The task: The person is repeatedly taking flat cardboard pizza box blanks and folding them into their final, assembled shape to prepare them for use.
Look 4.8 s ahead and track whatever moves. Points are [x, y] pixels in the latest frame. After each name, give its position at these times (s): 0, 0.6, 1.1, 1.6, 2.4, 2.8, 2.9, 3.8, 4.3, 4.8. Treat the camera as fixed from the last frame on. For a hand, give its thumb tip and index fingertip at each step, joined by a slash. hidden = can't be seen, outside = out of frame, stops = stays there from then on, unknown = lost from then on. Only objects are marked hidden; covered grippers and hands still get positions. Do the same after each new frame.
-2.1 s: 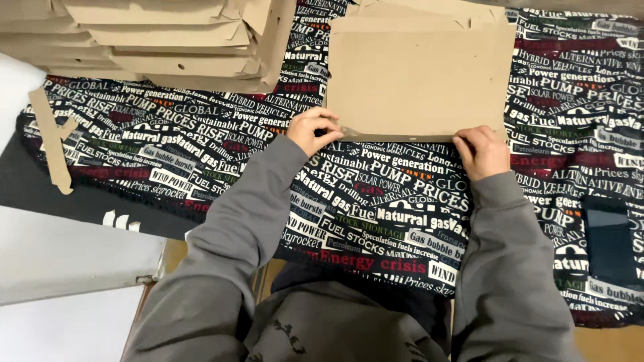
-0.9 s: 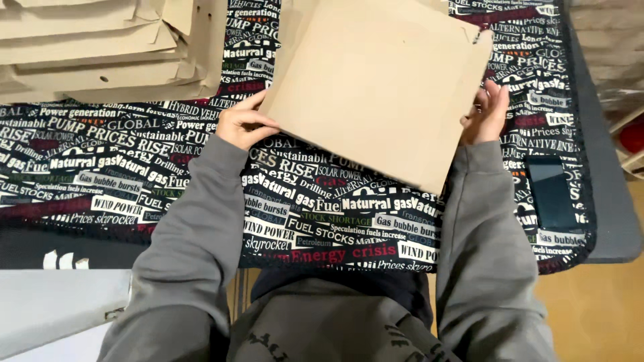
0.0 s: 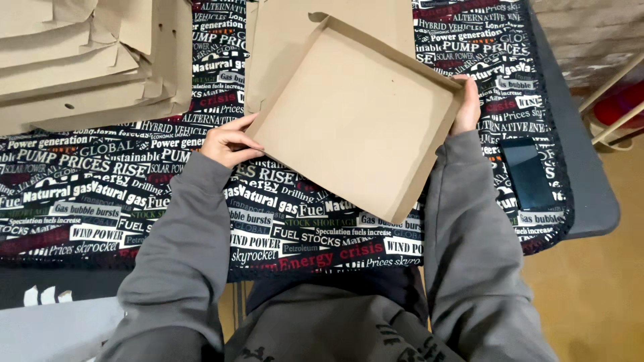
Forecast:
brown cardboard pizza box blank: [357, 119] [356, 118] [358, 118] [277, 55] [337, 55] [329, 58] [323, 61] [318, 61] [320, 64] [322, 68]
left hand: [264, 154]/[262, 145] [265, 154]/[263, 144] [267, 153]/[265, 144] [273, 130]/[269, 124] [219, 117]/[227, 97] [243, 118]/[245, 103] [246, 119]/[247, 108] [257, 126]/[259, 125] [265, 129]/[266, 127] [273, 129]/[267, 124]
right hand: [472, 78]/[457, 75] [462, 78]/[456, 71] [469, 76]/[462, 73] [437, 83]/[439, 72] [388, 114]/[406, 111] [382, 126]/[378, 120] [384, 129]/[378, 124] [386, 123]/[383, 119] [385, 124]/[384, 119] [399, 105]/[400, 85]

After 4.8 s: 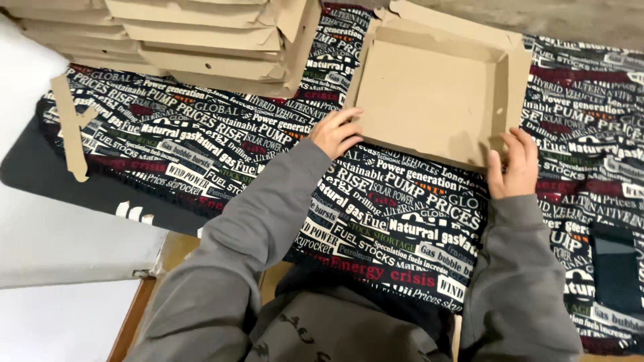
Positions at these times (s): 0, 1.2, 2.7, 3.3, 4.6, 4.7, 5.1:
brown cardboard pizza box blank: [430, 96] outside hidden hidden hidden hidden hidden
brown cardboard pizza box blank: [403, 58] [403, 58] [447, 92] [435, 98] stops
left hand: [362, 137]/[359, 131] outside [367, 151]/[371, 125] [363, 135]/[362, 134] [359, 137]/[356, 130] [357, 133]/[354, 130] [356, 125]/[352, 124]
right hand: [494, 152]/[502, 134] [473, 150]/[480, 144] [495, 142]/[498, 143] [463, 153]/[466, 152] [542, 143]/[533, 137] [564, 145]/[550, 140] [551, 143]/[538, 142]

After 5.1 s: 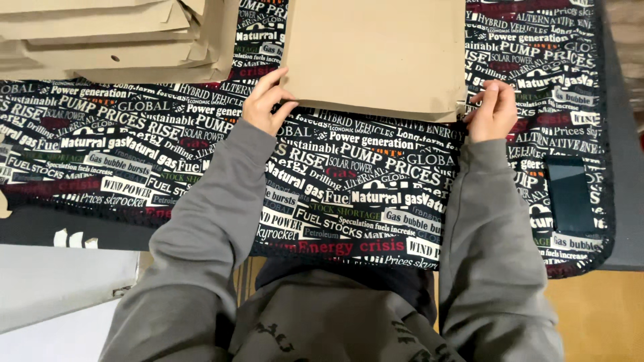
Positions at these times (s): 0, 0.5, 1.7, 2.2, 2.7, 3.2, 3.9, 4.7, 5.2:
brown cardboard pizza box blank: [374, 50] [357, 56] [350, 64] [348, 61] [346, 153] [338, 182] [343, 180] [352, 154] [354, 142]
left hand: [295, 100]/[290, 100] [270, 92]/[268, 78] [360, 157]/[349, 158] [351, 157]/[345, 153] [261, 223]/[260, 220] [254, 246]/[253, 243] [259, 238]/[253, 234] outside unknown
right hand: [494, 85]/[482, 86] [429, 120]/[421, 102] [370, 143]/[374, 141] [403, 115]/[400, 108] [443, 100]/[447, 91] [423, 110]/[419, 103] [426, 108]/[420, 104] [438, 102]/[438, 96] [434, 106]/[433, 92]

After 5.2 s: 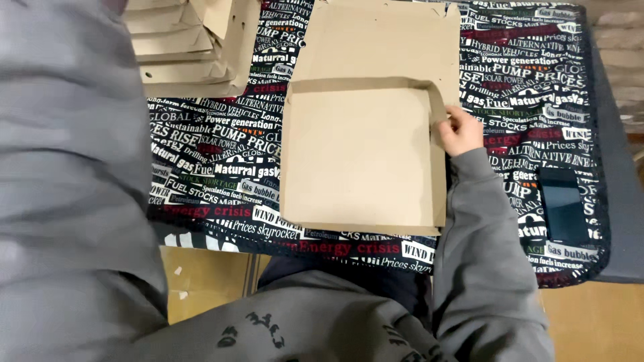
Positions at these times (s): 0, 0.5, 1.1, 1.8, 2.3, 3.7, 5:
brown cardboard pizza box blank: [362, 156] [380, 128] [420, 112] [384, 118] [383, 109] [353, 149] hidden
right hand: [439, 122]/[438, 110] [477, 99]/[477, 89] [486, 159]/[489, 140] [437, 148]/[457, 144] [453, 133]/[465, 121] [431, 147]/[427, 131] [441, 138]/[434, 130]

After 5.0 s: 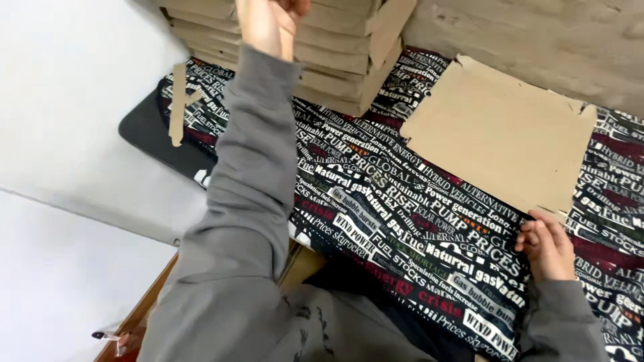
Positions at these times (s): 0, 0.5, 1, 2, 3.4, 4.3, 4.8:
brown cardboard pizza box blank: [500, 136] [500, 136] [500, 136] [493, 135] [495, 139] [493, 189] [487, 194]
right hand: [536, 224]/[530, 213] [532, 227]/[527, 217] [523, 226]/[522, 216] [518, 205]/[527, 195] [621, 222]/[607, 216] [632, 224]/[628, 214] [639, 232]/[613, 224]

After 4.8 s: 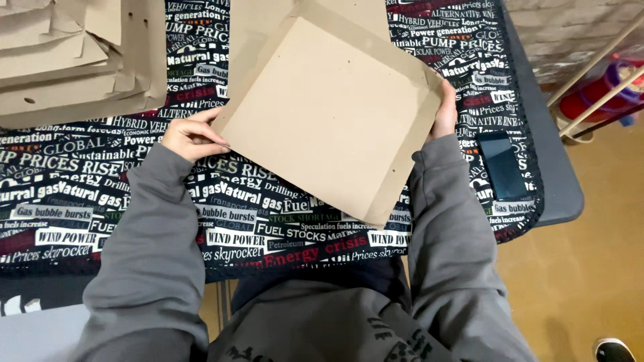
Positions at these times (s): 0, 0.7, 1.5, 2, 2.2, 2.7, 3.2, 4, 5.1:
brown cardboard pizza box blank: [330, 113] [303, 72] [286, 84] [288, 84] [287, 82] [285, 79] [291, 80] [290, 75] [300, 192]
left hand: [230, 151]/[227, 141] [225, 128]/[219, 118] [317, 174]/[303, 173] [311, 172]/[303, 174] [306, 165]/[296, 170] [303, 158]/[295, 164] [307, 163]/[302, 162] [307, 157]/[304, 155] [222, 278]/[222, 274]
right hand: [448, 79]/[432, 81] [419, 83]/[420, 68] [319, 154]/[326, 146] [323, 148]/[334, 141] [322, 149]/[330, 141] [321, 148]/[325, 140] [322, 148]/[326, 140] [318, 152]/[312, 147] [375, 102]/[371, 98]

